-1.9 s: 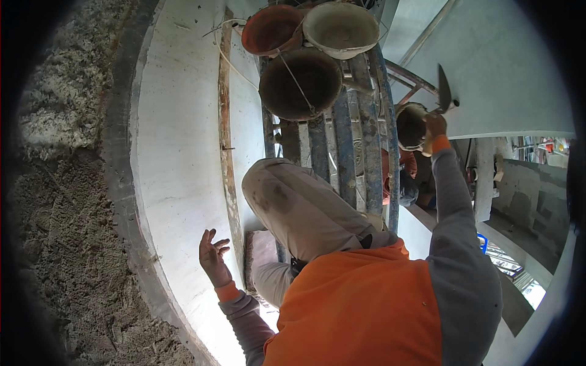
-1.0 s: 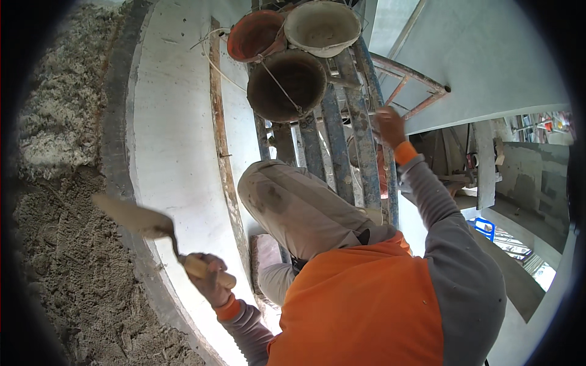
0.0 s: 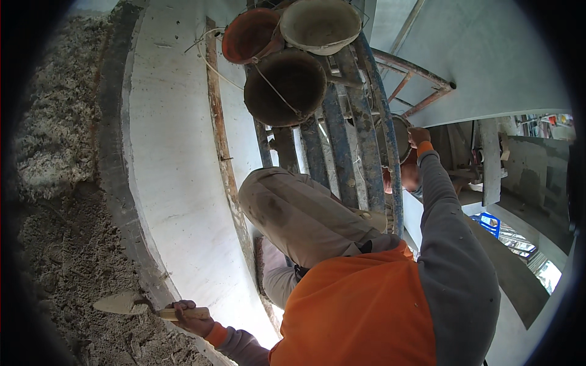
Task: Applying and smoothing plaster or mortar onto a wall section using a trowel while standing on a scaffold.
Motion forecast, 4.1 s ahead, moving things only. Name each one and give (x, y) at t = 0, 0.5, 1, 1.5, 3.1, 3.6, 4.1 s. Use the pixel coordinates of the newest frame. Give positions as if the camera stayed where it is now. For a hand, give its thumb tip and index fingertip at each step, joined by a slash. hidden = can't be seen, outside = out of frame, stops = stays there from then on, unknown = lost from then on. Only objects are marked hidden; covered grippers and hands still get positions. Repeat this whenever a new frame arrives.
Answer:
wooden-handled trowel: (139, 307) (145, 312) (155, 320) (141, 331) (168, 349) (161, 334) (149, 317)
bucket full of mortar: (392, 139) (420, 154) (424, 140) (421, 148) (361, 168) stops
dark empty bucket with wire handle: (285, 88) (285, 88) (285, 88) (285, 88) (354, 79) (436, 100) hidden
left hand: (176, 303)/(173, 301) (179, 309)/(179, 309) (187, 316)/(185, 314) (171, 321)/(166, 321) (196, 333)/(190, 334) (199, 325)/(193, 329) (191, 313)/(186, 315)
right hand: (407, 135)/(410, 131) (412, 120)/(426, 115) (430, 109)/(428, 108) (443, 121)/(445, 127) (399, 32)/(393, 32) (436, 70)/(443, 60) (289, 135)/(287, 114)

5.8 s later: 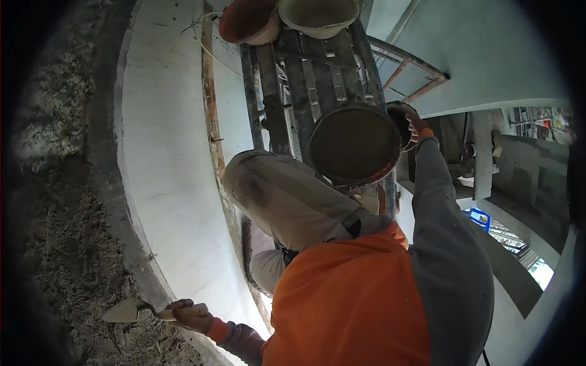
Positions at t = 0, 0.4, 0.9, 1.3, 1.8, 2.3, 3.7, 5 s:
wooden-handled trowel: (139, 312) (138, 305) (138, 312) (137, 283) (161, 188) hidden hidden hidden
left hand: (175, 306)/(175, 302) (171, 301)/(169, 296) (170, 306)/(169, 300) (195, 288)/(189, 269) (187, 266)/(158, 274) (120, 292)/(117, 314) (109, 352)/outside outside
right hand: (406, 110)/(410, 118) (403, 122)/(410, 123) (418, 33)/(412, 26) (247, 241)/(225, 216) (233, 219)/(229, 201) (247, 120)/(246, 101) (287, 112)/(286, 92) (363, 119)/(362, 103)

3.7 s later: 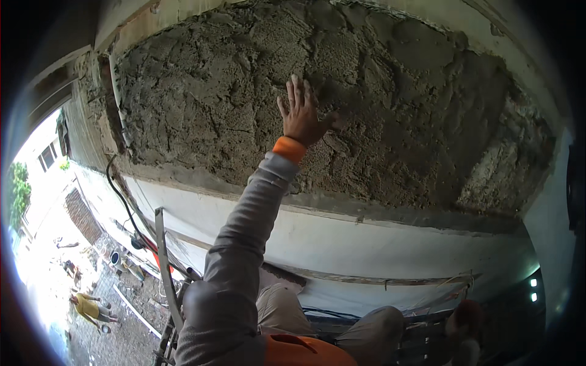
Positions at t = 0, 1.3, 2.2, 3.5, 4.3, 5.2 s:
wooden-handled trowel: hidden hidden outside outside (502, 279) (442, 195)
left hand: (338, 113)/(304, 77) (241, 91)/(222, 71) (230, 91)/(213, 74) (219, 84)/(227, 73) (239, 90)/(222, 73) (241, 91)/(221, 79)
right hand: (414, 351)/(424, 349) outside outside outside (475, 256)/(483, 262) (422, 186)/(429, 187)

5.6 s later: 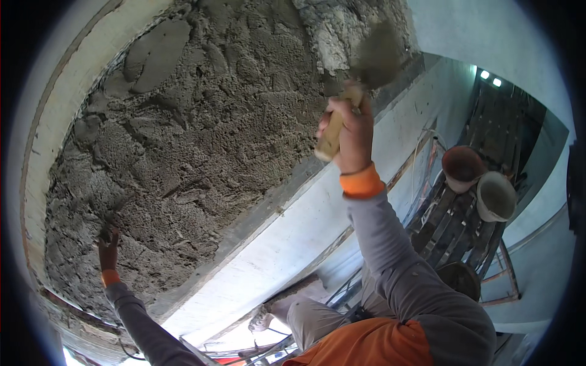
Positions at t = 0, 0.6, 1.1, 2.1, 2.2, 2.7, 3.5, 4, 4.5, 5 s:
wooden-handled trowel: (364, 78) (444, 176) (477, 286) (454, 306) (453, 308) (459, 311) (449, 107) (344, 101) (392, 83) (398, 43)
left hand: (116, 229)/(99, 234) (113, 233)/(103, 227) (232, 265)/(207, 255) (266, 316)/(251, 311) (265, 308)/(250, 303) (247, 242)/(238, 243) (249, 229)/(230, 247) (244, 233)/(238, 241) stops
right hand: (337, 100)/(345, 88) (432, 211)/(440, 197) (491, 309)/(492, 300) (449, 324)/(450, 323) (449, 328)/(451, 325) (456, 331)/(457, 334) (406, 115)/(418, 110) (323, 128)/(330, 121) (371, 94)/(375, 91) (387, 60)/(392, 55)

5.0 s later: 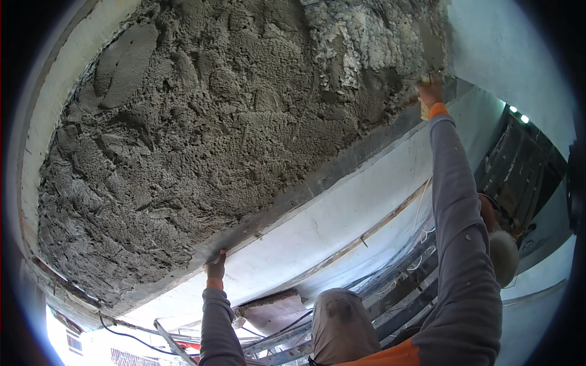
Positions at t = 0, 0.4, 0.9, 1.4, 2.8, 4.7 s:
wooden-handled trowel: (431, 62) (457, 65) (392, 116) (363, 113) (391, 108) (349, 142)
right hand: (414, 80)/(421, 75) (436, 85)/(445, 80) (370, 124)/(371, 127) (334, 118)/(336, 120) (369, 109)/(370, 111) (323, 148)/(324, 148)

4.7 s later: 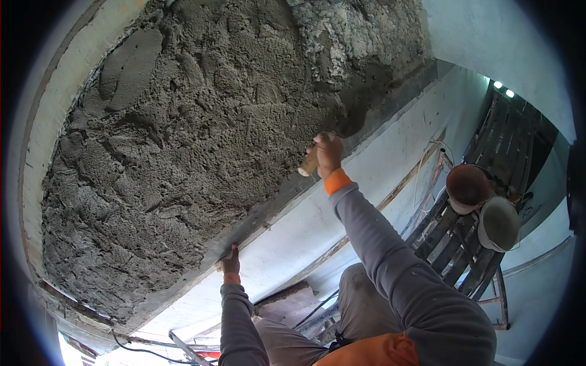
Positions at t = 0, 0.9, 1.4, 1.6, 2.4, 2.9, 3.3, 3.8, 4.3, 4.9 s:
wooden-handled trowel: (343, 125) (383, 70) (451, 229) (479, 288) (443, 319) (441, 319) (445, 326) (450, 335) (450, 335) (454, 292)
bucket full of mortar: hidden hidden (436, 322) (436, 322) (436, 322) (436, 322) (432, 324) (435, 323) (443, 290) (448, 279)
left hand: (236, 242)/(226, 251) (238, 241)/(224, 257) (239, 240)/(219, 261) (236, 243)/(223, 241) (228, 242)/(226, 232) (229, 252)/(233, 235) (233, 253)/(230, 240) (233, 250)/(227, 250) (226, 252)/(224, 254) (226, 257)/(220, 248)
right hand: (320, 134)/(321, 134) (365, 97)/(372, 91) (462, 262)/(462, 253) (492, 305)/(493, 299) (460, 313)/(463, 313) (450, 333)/(453, 332) (438, 296)/(440, 288) (441, 292)/(449, 289) (446, 258)/(454, 258) (461, 308)/(469, 299)

